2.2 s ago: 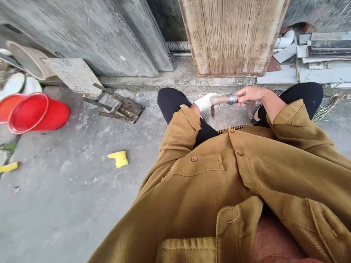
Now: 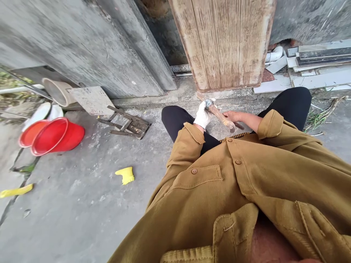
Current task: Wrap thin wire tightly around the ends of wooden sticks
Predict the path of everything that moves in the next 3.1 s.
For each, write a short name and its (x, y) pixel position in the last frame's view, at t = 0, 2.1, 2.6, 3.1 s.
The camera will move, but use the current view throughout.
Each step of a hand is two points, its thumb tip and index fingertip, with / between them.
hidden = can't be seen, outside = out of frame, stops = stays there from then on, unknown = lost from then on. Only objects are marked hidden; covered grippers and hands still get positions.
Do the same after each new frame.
wooden stick wrapped with wire: (218, 115) (219, 107) (229, 108) (227, 127)
right hand: (223, 121)/(221, 119) (218, 112)/(222, 114) (231, 114)/(233, 114) (233, 130)/(232, 129)

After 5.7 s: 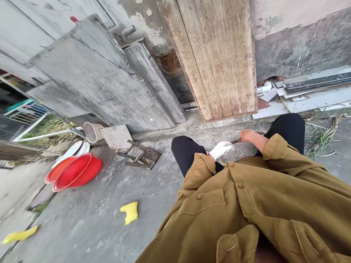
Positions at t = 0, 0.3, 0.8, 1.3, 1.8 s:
wooden stick wrapped with wire: (239, 140) (235, 150) (240, 126) (237, 148) (236, 146)
right hand: (241, 142)/(242, 142) (241, 150)/(241, 149) (242, 129)/(242, 131) (243, 152)/(243, 150) (243, 148)/(242, 147)

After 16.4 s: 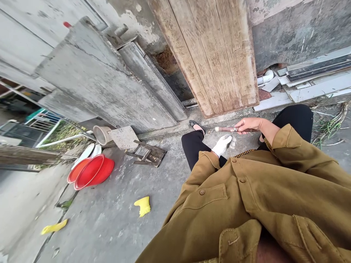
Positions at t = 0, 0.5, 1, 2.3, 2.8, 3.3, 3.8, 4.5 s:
wooden stick wrapped with wire: (234, 129) (232, 114) (234, 111) (235, 104) (238, 95) (231, 82) (210, 49) (211, 58)
left hand: (233, 136)/(233, 140) (227, 129)/(230, 129) (229, 133)/(230, 132) (233, 136)/(232, 134) (226, 131)/(230, 125) (202, 111)/(204, 108) (220, 106)/(213, 95) (208, 86)/(210, 88)
right hand: (238, 131)/(235, 132) (234, 115)/(230, 116) (233, 111)/(232, 112) (235, 106)/(233, 106) (239, 99)/(235, 97) (232, 86)/(229, 85) (209, 55)/(209, 55) (211, 64)/(211, 65)

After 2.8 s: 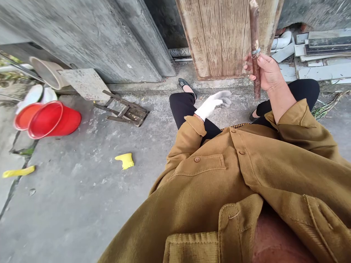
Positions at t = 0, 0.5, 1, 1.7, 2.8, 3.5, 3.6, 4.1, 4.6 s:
wooden stick wrapped with wire: (256, 53) (259, 24) outside outside (231, 40) (236, 37) (235, 38) (247, 42) (269, 4)
left hand: (225, 101)/(230, 95) (202, 64)/(205, 62) (227, 63)/(219, 46) (216, 27)/(218, 32) (223, 46)/(223, 55) (211, 47)/(213, 47) (208, 42)/(211, 45) (199, 32)/(196, 40) (175, 22)/(183, 37)
right hand: (257, 59)/(250, 56) (262, 29)/(252, 30) outside outside (228, 40)/(228, 42) (230, 38)/(233, 40) (230, 39)/(232, 41) (242, 35)/(246, 39) outside/(264, 2)

